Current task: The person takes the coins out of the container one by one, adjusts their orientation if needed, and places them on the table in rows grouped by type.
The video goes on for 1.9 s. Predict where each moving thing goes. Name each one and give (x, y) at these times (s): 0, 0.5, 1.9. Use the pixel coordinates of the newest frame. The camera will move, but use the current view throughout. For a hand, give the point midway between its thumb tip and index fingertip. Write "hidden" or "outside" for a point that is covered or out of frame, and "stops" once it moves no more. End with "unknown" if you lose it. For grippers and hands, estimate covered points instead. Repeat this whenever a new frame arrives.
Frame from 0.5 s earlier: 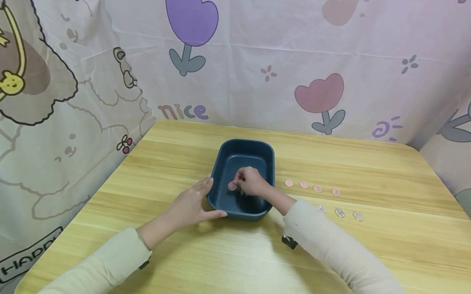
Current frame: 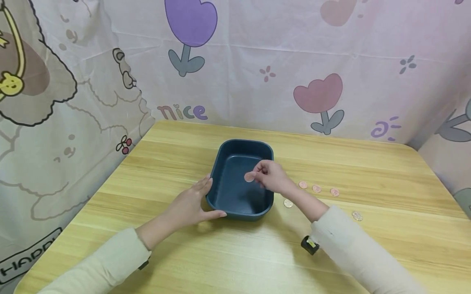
copper coin: (249, 176) (278, 174) (351, 195)
right hand: (248, 177) (279, 176) (352, 199)

